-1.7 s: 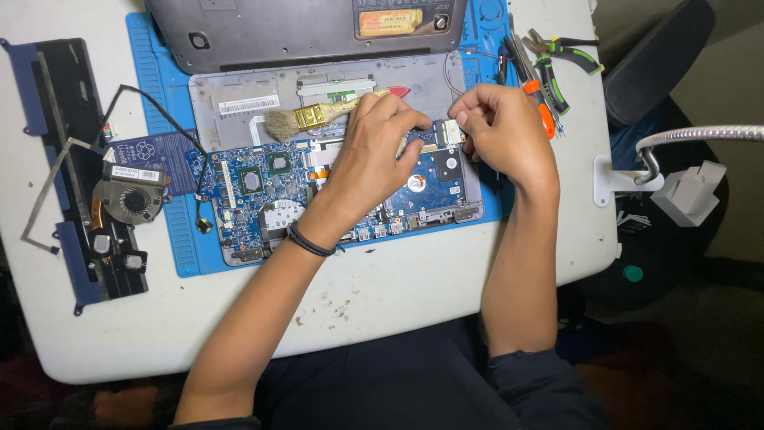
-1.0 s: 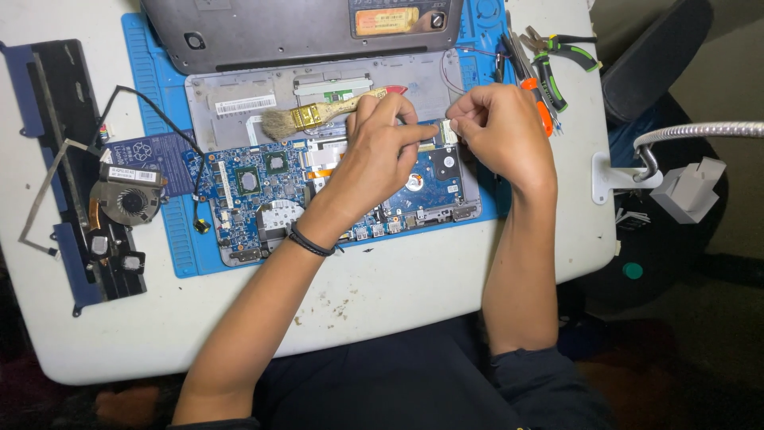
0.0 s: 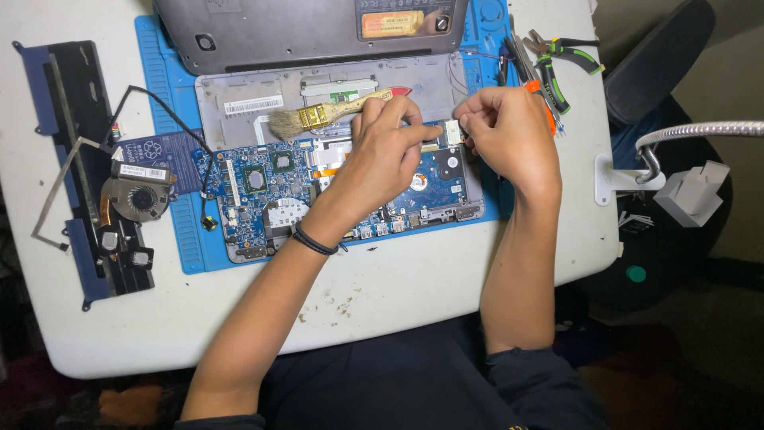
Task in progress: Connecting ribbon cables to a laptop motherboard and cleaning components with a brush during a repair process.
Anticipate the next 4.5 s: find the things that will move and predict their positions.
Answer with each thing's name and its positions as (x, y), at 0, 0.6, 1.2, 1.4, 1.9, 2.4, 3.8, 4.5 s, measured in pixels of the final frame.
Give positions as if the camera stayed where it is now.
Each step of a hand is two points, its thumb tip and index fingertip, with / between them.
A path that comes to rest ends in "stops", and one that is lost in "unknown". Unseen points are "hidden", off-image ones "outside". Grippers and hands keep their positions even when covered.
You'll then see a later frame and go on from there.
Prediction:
small blue circuit board: (205, 172) (205, 172) (205, 172) hidden hidden hidden hidden (333, 118)
left hand: (414, 146)/(436, 143) (416, 146)/(433, 144) (349, 177)/(361, 186) (288, 168)/(300, 184) (71, 123)/(175, 139) (47, 117)/(159, 138) (52, 113)/(164, 119) (302, 141)/(294, 101)
right hand: (471, 121)/(459, 117) (453, 111)/(440, 106) (351, 126)/(338, 124) (321, 139)/(318, 137) (225, 192)/(196, 139) (196, 201)/(203, 168) (218, 169)/(229, 161) (335, 128)/(341, 119)

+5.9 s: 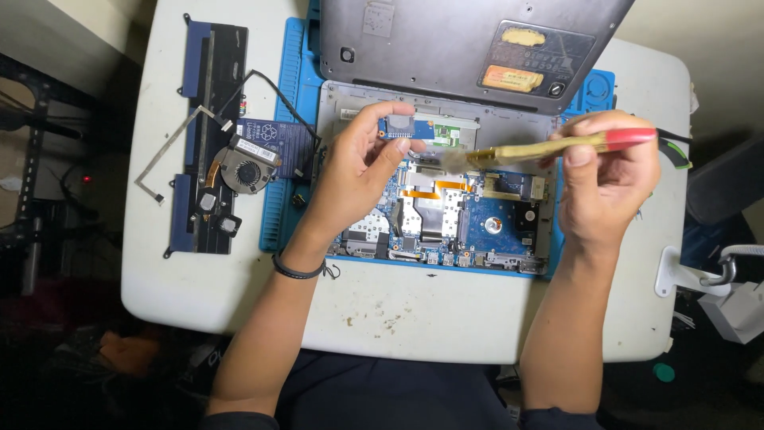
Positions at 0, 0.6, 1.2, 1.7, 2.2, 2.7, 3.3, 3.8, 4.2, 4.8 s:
wooden paintbrush with red tip: (547, 148) (528, 166) (558, 167) (536, 158) (539, 158) (578, 169) (552, 185) (500, 183) (494, 187) (554, 182)
small blue circuit board: (406, 127) (410, 144) (417, 144) (413, 140) (417, 143) (438, 157) (424, 149) (445, 157) (447, 166) (410, 159)
left hand: (405, 142)/(412, 115) (424, 163)/(436, 132) (420, 158)/(434, 133) (424, 158)/(423, 139) (414, 148)/(422, 143) (431, 152)/(434, 167) (419, 146)/(435, 148) (436, 160)/(441, 151) (444, 169)/(450, 159) (412, 154)/(437, 114)
right hand: (578, 144)/(585, 133) (561, 176)/(582, 166) (605, 171)/(621, 159) (578, 157)/(589, 146) (586, 169)/(603, 157) (625, 167)/(642, 168) (597, 173)/(614, 172) (469, 160)/(467, 149) (466, 164)/(460, 172) (625, 219)/(599, 180)

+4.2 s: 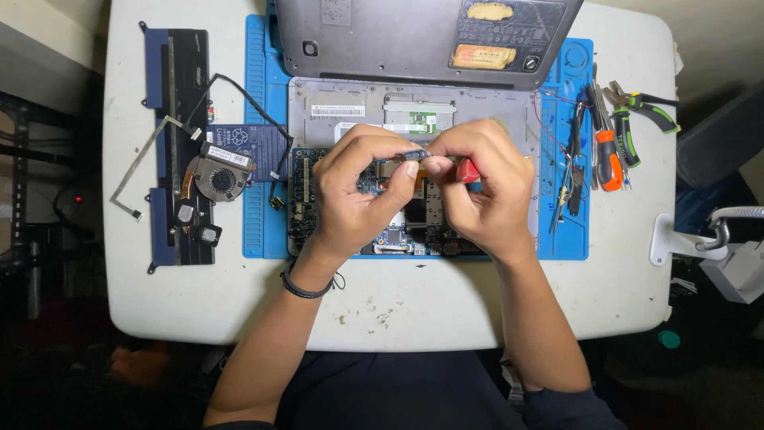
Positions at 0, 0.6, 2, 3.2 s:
wooden paintbrush with red tip: (466, 172) (521, 162) (450, 188) (470, 159)
small blue circuit board: (412, 155) (380, 151) (367, 148) (383, 171)
left hand: (408, 159)/(414, 148) (380, 145)/(403, 102) (352, 124)/(387, 122) (360, 132)/(418, 115)
right hand: (431, 152)/(427, 161) (588, 196)/(565, 156) (462, 193)/(469, 184) (492, 148)/(490, 152)

